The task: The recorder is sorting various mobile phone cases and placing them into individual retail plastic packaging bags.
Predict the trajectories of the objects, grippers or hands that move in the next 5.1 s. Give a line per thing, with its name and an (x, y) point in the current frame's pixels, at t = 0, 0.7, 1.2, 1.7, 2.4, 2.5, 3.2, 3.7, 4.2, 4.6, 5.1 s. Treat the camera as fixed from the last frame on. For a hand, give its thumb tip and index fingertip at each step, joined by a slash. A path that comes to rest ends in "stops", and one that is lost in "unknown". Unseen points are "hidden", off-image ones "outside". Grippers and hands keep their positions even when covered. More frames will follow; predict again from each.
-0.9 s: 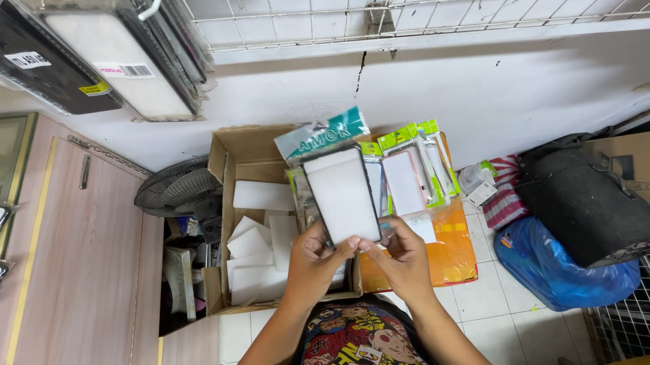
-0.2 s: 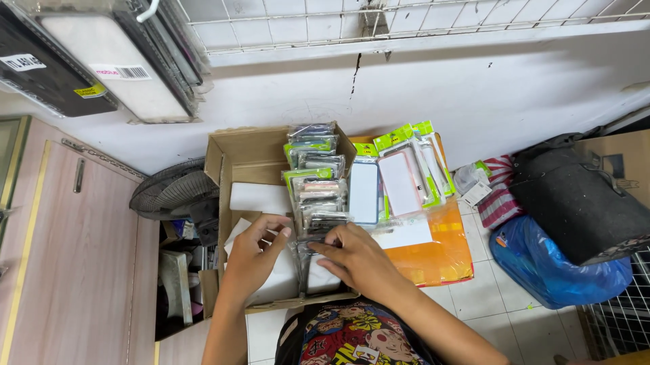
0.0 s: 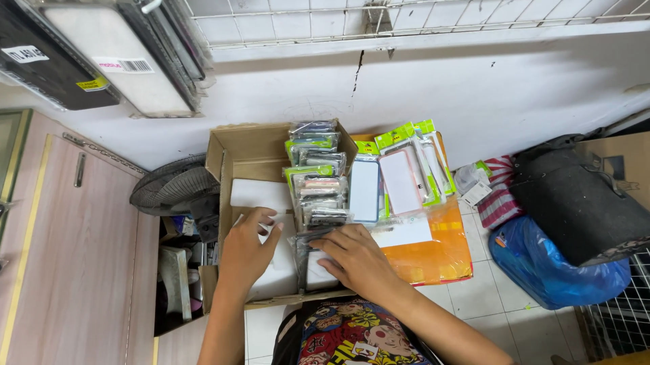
white foam insert: (284, 238) (286, 232) (278, 232) (278, 232) (269, 227) (263, 221) (260, 199) (375, 206) (368, 208) (371, 203) (401, 206)
blue-edged phone case: (364, 191) (364, 191) (370, 191) (366, 188) (368, 186) (369, 189) (383, 183) (392, 187) (388, 193) (388, 187) (414, 187)
green and clear packaging bag: (367, 181) (367, 181) (367, 181) (367, 181) (366, 180) (366, 182) (376, 187) (373, 176) (365, 187) (350, 180) (273, 181)
left hand: (282, 227)/(276, 216) (288, 250)/(279, 224) (270, 239)/(268, 221) (271, 238)/(269, 221) (262, 235)/(261, 218) (251, 229)/(252, 209) (246, 214)/(237, 197) (362, 216)/(342, 187) (357, 221)/(350, 192) (364, 236)/(364, 220) (317, 210)/(315, 202)
right hand: (320, 264)/(312, 244) (368, 203)/(392, 208) (376, 211)/(394, 215) (373, 208)/(391, 217) (383, 207)/(389, 211) (388, 207)/(393, 212) (393, 204)/(389, 195) (402, 229)/(396, 209) (381, 232)/(384, 214) (389, 221)/(401, 203) (432, 211)/(438, 200)

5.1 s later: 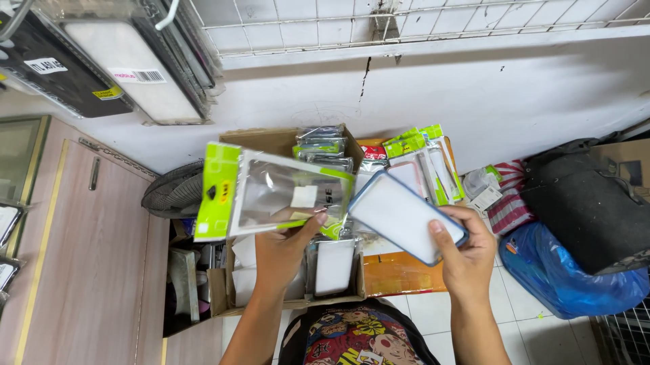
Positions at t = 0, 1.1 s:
green and clear packaging bag: (276, 194) (267, 221)
right hand: (438, 222)/(444, 211) (424, 225)/(435, 212)

